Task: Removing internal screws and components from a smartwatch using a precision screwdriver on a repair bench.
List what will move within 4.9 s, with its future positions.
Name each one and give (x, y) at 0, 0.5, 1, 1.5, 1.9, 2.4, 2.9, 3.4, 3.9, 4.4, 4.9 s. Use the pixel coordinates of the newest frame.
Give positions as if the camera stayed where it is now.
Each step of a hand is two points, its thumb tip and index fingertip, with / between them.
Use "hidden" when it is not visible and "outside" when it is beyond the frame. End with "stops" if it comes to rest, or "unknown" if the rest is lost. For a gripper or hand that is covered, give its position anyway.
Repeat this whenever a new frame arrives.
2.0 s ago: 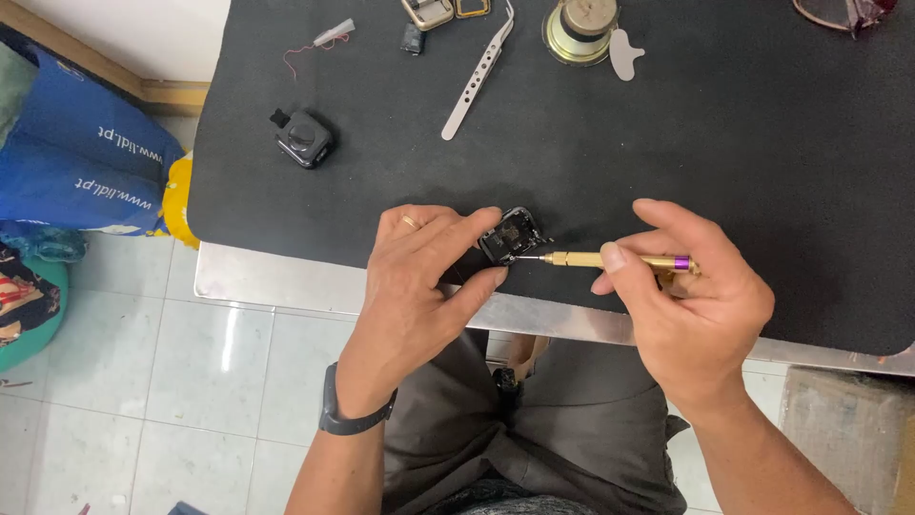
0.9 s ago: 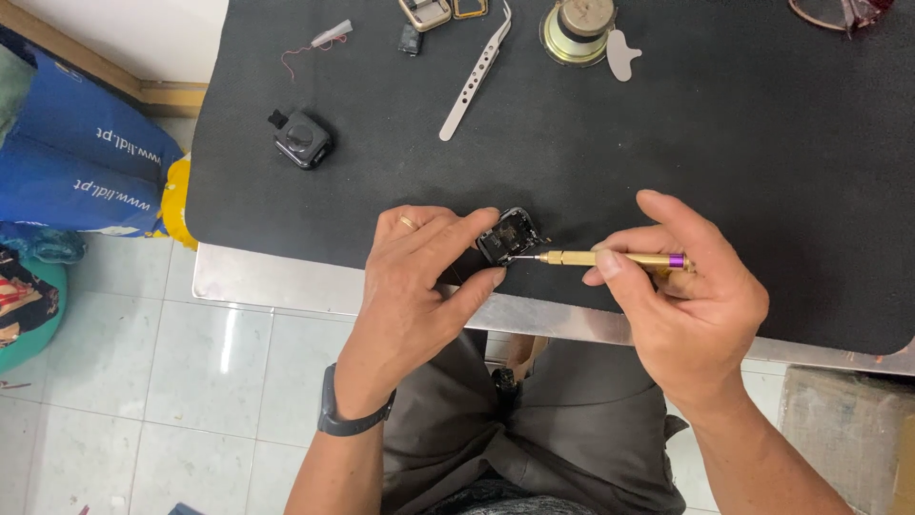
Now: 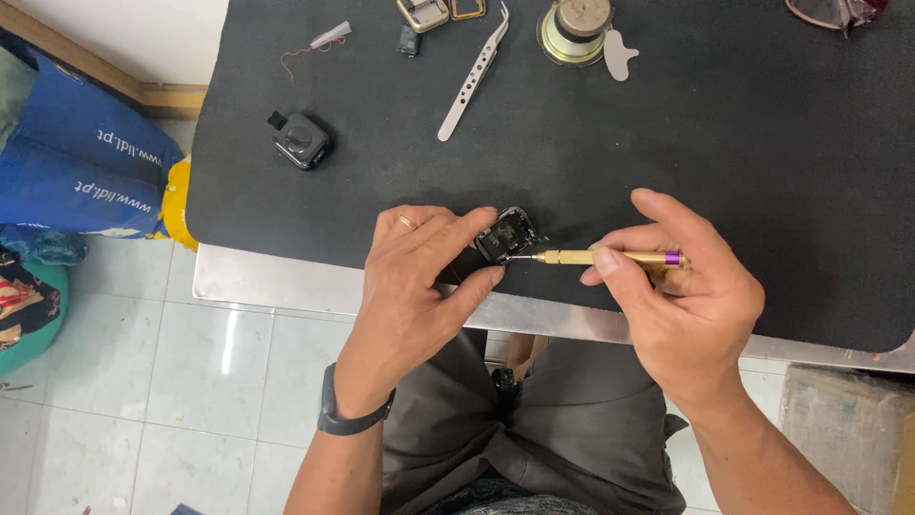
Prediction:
right hand: (605, 251)/(636, 197) (607, 251)/(638, 197) (607, 251)/(640, 196) (608, 246)/(638, 195) (608, 242)/(637, 195) (607, 245)/(633, 195) (605, 244)/(633, 195) (608, 246)/(632, 201) (609, 244)/(632, 205) (620, 259)/(650, 213) (624, 214)/(602, 219)

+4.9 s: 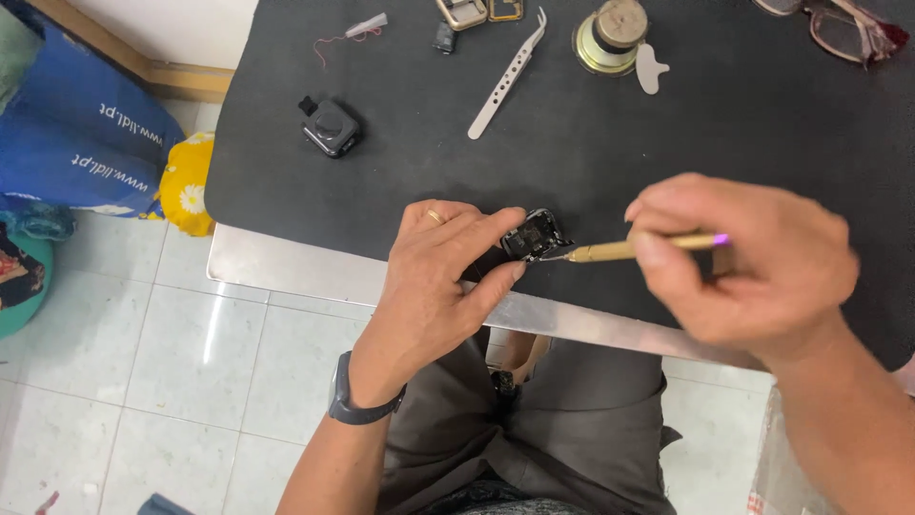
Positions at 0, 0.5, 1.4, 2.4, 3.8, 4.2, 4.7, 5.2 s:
gold precision screwdriver: (632, 249) (628, 218) (616, 224) (612, 226) (660, 229) (638, 268) stops
right hand: (660, 222)/(638, 225) (630, 186)/(638, 155) (617, 192)/(614, 164) (608, 194)/(603, 171) (674, 219)/(714, 151) (658, 267)/(700, 200) (650, 266)/(686, 202) (648, 259)/(678, 200)

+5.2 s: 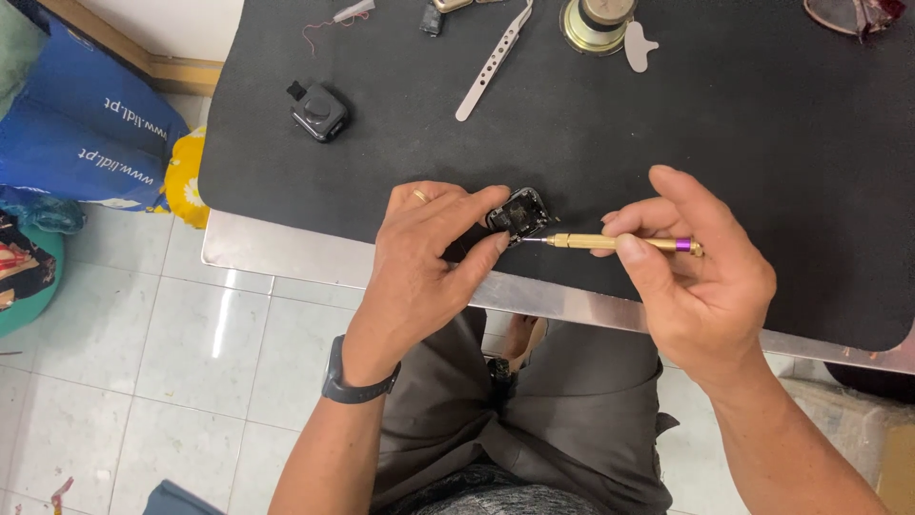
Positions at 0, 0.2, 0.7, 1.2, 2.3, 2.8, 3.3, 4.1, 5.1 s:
gold precision screwdriver: (613, 242) (612, 242) (611, 242) (613, 240) (610, 243) (607, 247) (607, 257) (588, 264) (588, 264)
right hand: (631, 235)/(658, 174) (628, 235)/(654, 174) (628, 235)/(652, 175) (631, 231)/(658, 172) (623, 238)/(648, 182) (621, 239)/(641, 192) (616, 252)/(645, 203) (578, 269)/(571, 242) (574, 265)/(569, 229)

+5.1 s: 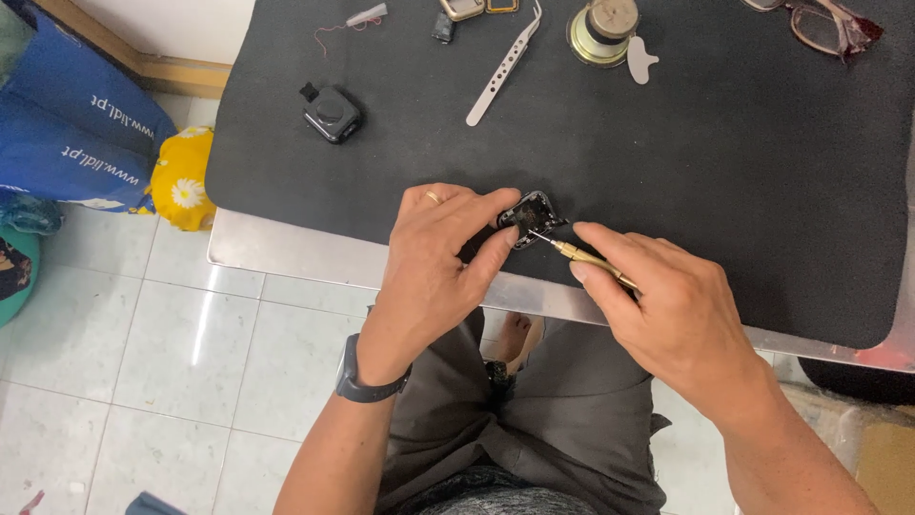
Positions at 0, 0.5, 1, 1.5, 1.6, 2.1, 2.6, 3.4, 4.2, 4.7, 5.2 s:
left hand: (512, 227)/(517, 201) (512, 230)/(519, 208) (510, 232)/(524, 207) (507, 232)/(521, 207) (508, 233)/(521, 205) (510, 234)/(521, 208) (512, 235)/(521, 208) (525, 247)/(523, 206) stops
right hand: (584, 266)/(579, 231) (592, 263)/(592, 261) (589, 260)/(590, 258) (589, 257)/(587, 261) (587, 260)/(586, 261) (589, 256)/(588, 260) (589, 257)/(589, 263) stops

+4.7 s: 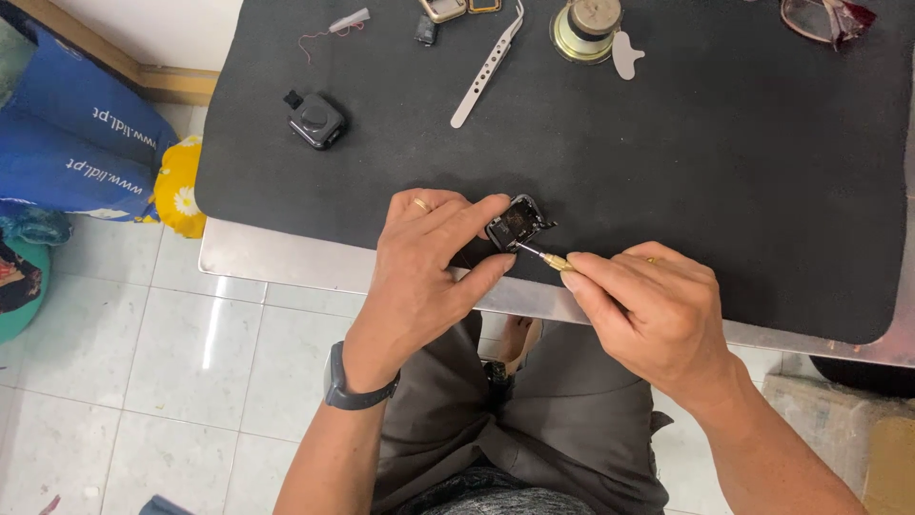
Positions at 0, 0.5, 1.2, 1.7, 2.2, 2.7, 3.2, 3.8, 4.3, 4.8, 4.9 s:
left hand: (510, 251)/(507, 207) (511, 253)/(509, 207) (509, 252)/(508, 209) (501, 239)/(507, 207) (501, 252)/(516, 244) (510, 253)/(513, 244) (505, 252)/(511, 242) (506, 254)/(510, 242) (494, 251)/(502, 234) (499, 244)/(508, 214) (501, 238)/(511, 215)

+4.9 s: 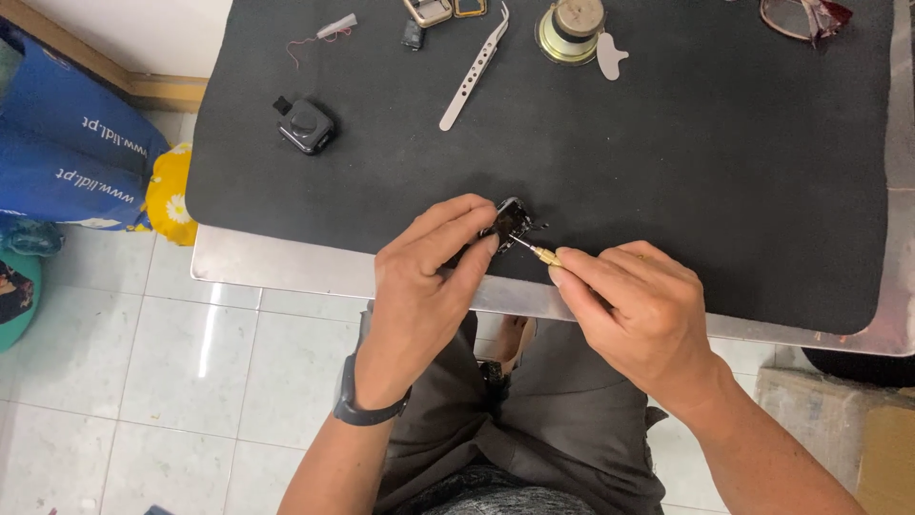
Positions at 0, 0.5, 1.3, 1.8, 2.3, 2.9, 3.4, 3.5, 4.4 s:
gold precision screwdriver: (576, 275) (622, 291) (676, 200) (543, 238) (518, 245) (508, 243) hidden hidden hidden
opened black smartwatch body: (506, 223) (513, 225) (506, 225) (501, 221) (502, 224) (494, 225) (491, 228) (489, 228) (484, 232)
right hand: (567, 255)/(562, 260) (626, 287)/(623, 294) (649, 203)/(664, 169) (544, 247)/(561, 252) (543, 210)/(529, 238) (521, 195)/(513, 216) (519, 197)/(514, 216) (517, 196)/(513, 215) (510, 205)/(506, 208)

